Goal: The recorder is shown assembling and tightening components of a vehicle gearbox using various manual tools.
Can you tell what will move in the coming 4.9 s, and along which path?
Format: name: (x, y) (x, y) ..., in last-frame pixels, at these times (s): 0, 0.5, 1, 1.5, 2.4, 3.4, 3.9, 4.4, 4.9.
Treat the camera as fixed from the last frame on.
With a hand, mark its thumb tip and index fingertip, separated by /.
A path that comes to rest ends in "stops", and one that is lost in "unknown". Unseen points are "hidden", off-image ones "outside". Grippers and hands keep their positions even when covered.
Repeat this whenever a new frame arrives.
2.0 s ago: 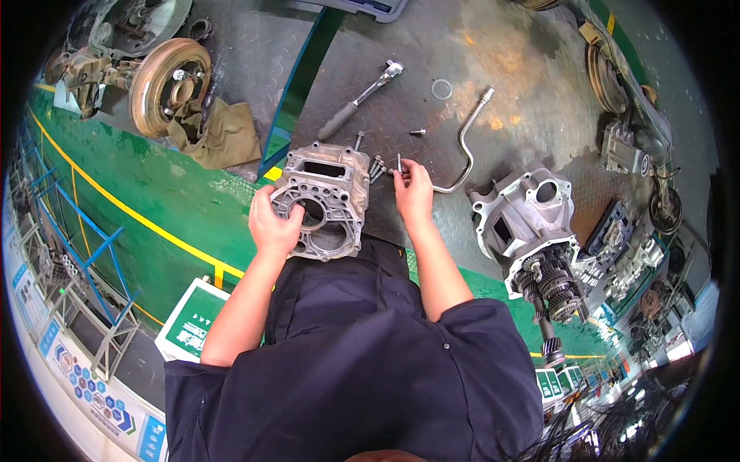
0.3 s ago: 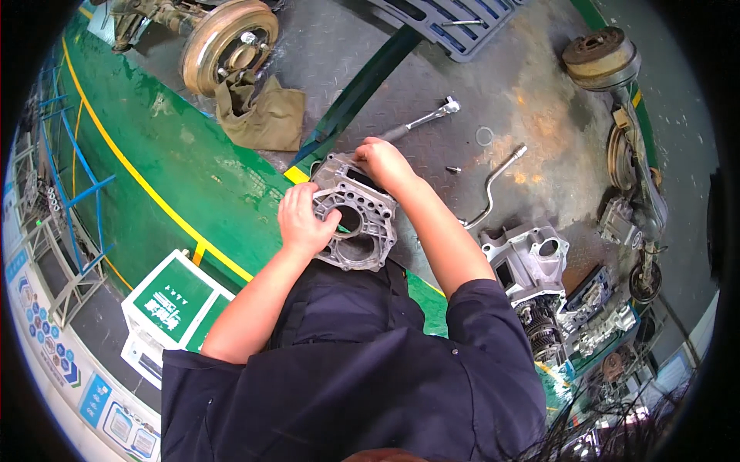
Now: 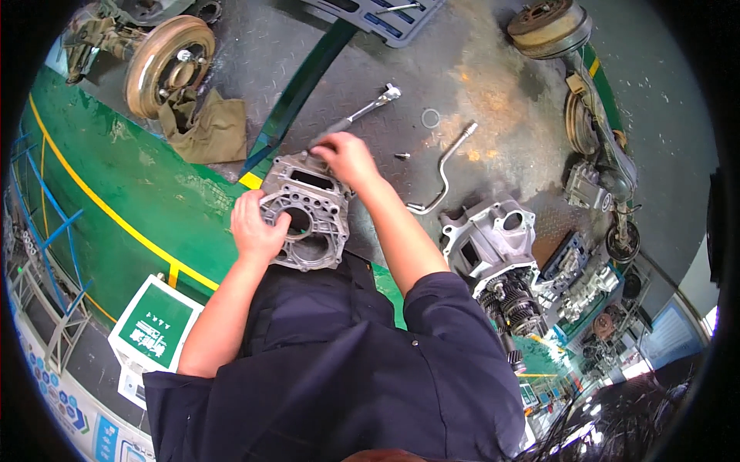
bunch of steel bolts: (356, 185) (356, 185) (356, 185) (357, 186) (366, 194) (344, 315) (234, 303) (204, 316) (214, 316)
left hand: (280, 212)/(263, 195) (279, 211)/(261, 194) (278, 215)/(259, 196) (281, 212)/(262, 194) (280, 210)/(261, 191) (348, 283)/(367, 293) (229, 295)/(243, 298) (197, 310)/(209, 310) (208, 309)/(220, 311)
right hand: (318, 153)/(322, 145) (418, 209)/(422, 203) (387, 187)/(396, 177) (361, 197)/(359, 174) (375, 201)/(372, 189) (349, 328)/(351, 315) (361, 222)/(366, 216) (359, 205)/(367, 193) (362, 212)/(371, 201)

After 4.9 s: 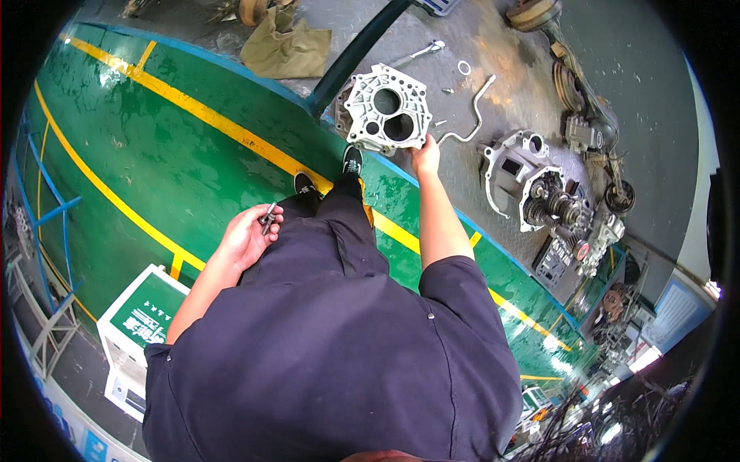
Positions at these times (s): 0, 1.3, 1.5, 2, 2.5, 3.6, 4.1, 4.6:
bunch of steel bolts: (268, 218) (304, 212) (289, 216) (309, 196) (319, 187) hidden hidden hidden
long steel bolt: (441, 122) (441, 122) (441, 122) (441, 122) (441, 122) (441, 122) (428, 129) (375, 188)
left hand: (264, 207)/(278, 211) (308, 215)/(312, 206) (292, 208)/(296, 207) (311, 201)/(318, 204) (322, 195)/(316, 195) (350, 155)/(348, 154) (337, 171)/(330, 167) (354, 179)/(359, 173)
right hand: (411, 143)/(417, 135) (354, 197)/(352, 186) (371, 186)/(372, 171) (391, 154)/(395, 151) (384, 158)/(388, 157) (426, 154)/(427, 155) (427, 134)/(431, 129) (377, 186)/(381, 188)

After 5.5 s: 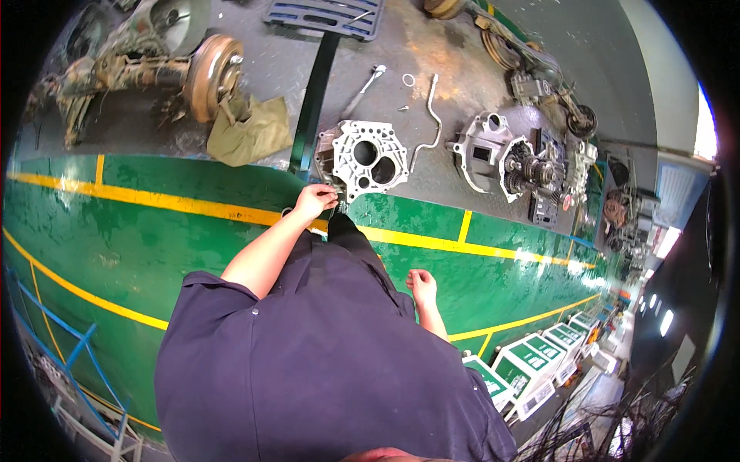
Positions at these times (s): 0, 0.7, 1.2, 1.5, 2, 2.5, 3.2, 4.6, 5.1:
short steel bolt: (404, 107) (404, 107) (404, 109) (397, 120) (419, 142) (366, 150) (354, 148) (270, 182) (309, 178)
left hand: (333, 194)/(336, 191) (319, 191)/(312, 182) (307, 205)/(300, 197) (301, 225)/(296, 221) (308, 178)/(306, 172) (358, 156)/(361, 145) (353, 144)/(357, 146) (263, 187)/(266, 182) (309, 183)/(311, 178)
right hand: (413, 270)/(411, 271) (425, 228)/(422, 230) (408, 120)/(408, 111) (396, 123)/(396, 116) (418, 146)/(417, 144) (370, 157)/(374, 154) (460, 237)/(453, 232) (395, 230)/(390, 228) (407, 332)/(407, 333)

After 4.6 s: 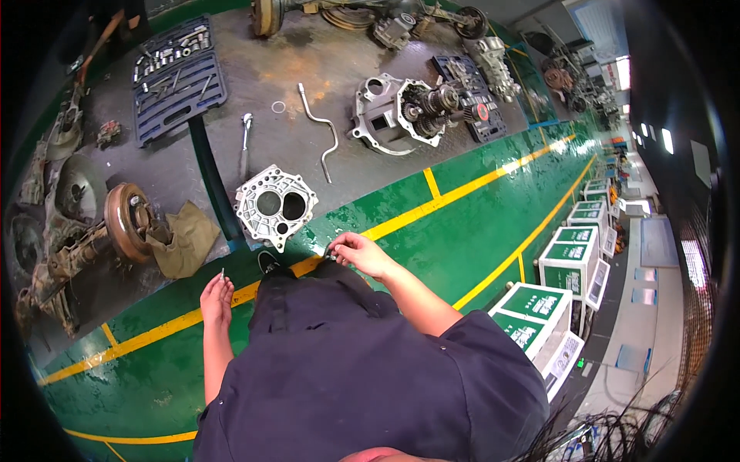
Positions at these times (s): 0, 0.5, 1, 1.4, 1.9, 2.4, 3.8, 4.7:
aluminium gearbox housing: (275, 207) (275, 207) (275, 207) (275, 207) (275, 207) (275, 207) (278, 133) (273, 66)
short steel bolt: (222, 274) (253, 249) (265, 233) (265, 234) (268, 234) hidden hidden hidden
left hand: (220, 281)/(220, 274) (253, 253)/(253, 247) (265, 236)/(263, 234) (266, 233)/(264, 234) (268, 232)/(265, 229) (261, 252)/(265, 244) (245, 159)/(224, 156) (312, 338)/(310, 337)
right hand: (336, 249)/(332, 250) (427, 313)/(429, 313) (431, 285)/(430, 288) (405, 288)/(404, 288) (405, 301)/(403, 296) (385, 273)/(387, 275) (285, 115)/(290, 93) (278, 51)/(289, 40)

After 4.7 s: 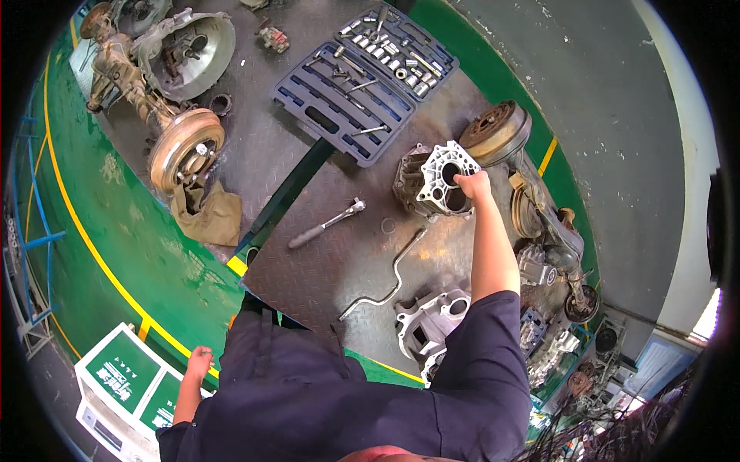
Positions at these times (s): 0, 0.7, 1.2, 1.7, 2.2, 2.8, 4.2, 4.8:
chrome speed brace wrench: (395, 273) (395, 273) (395, 269) (402, 358) (421, 440) (462, 447) (501, 408) (519, 396)
left hand: (208, 356)/(209, 351) (194, 303)/(198, 298) (150, 267)/(151, 266) (309, 337)/(325, 332) (383, 429)/(378, 423) (432, 447)/(433, 442) (449, 412)/(459, 400) (460, 434)/(468, 431)
right hand: (455, 180)/(472, 180) (362, 279)/(370, 286) (349, 289)/(352, 290) (375, 378)/(366, 378) (406, 456)/(402, 455) (470, 429)/(464, 425) (485, 402)/(481, 402) (527, 419)/(512, 410)

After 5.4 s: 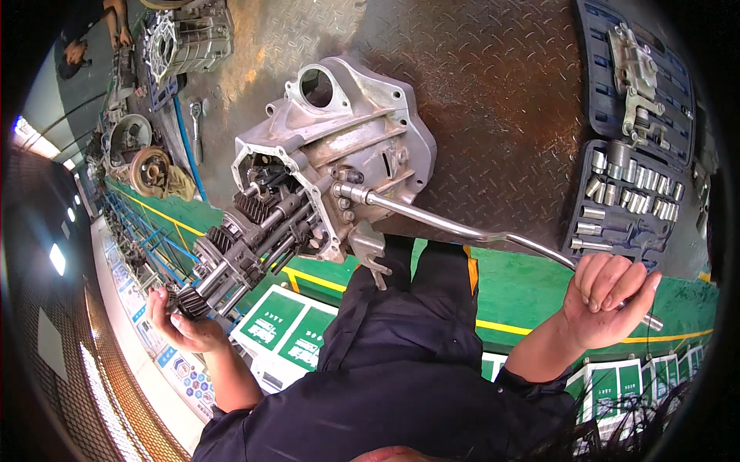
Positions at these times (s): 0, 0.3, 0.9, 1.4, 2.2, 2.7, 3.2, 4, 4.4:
chrome speed brace wrench: (503, 237) (498, 224) (508, 203) (522, 190) (532, 160) (511, 206) (554, 172) (547, 131) (536, 135)
left hand: (173, 317)/(161, 293) (178, 321)/(166, 295) (326, 389)/(322, 382) (520, 213)/(520, 195) (538, 168)/(536, 163) (538, 276)/(534, 267) (612, 220)/(606, 220) (601, 168)/(593, 168) (599, 161)/(592, 164)
right hand: (655, 274)/(615, 307) (660, 233)/(628, 276) (662, 226)/(627, 256) (665, 227)/(623, 240) (664, 251)/(621, 272) (670, 208)/(648, 236) (683, 212)/(666, 243) (701, 224)/(673, 262) unknown

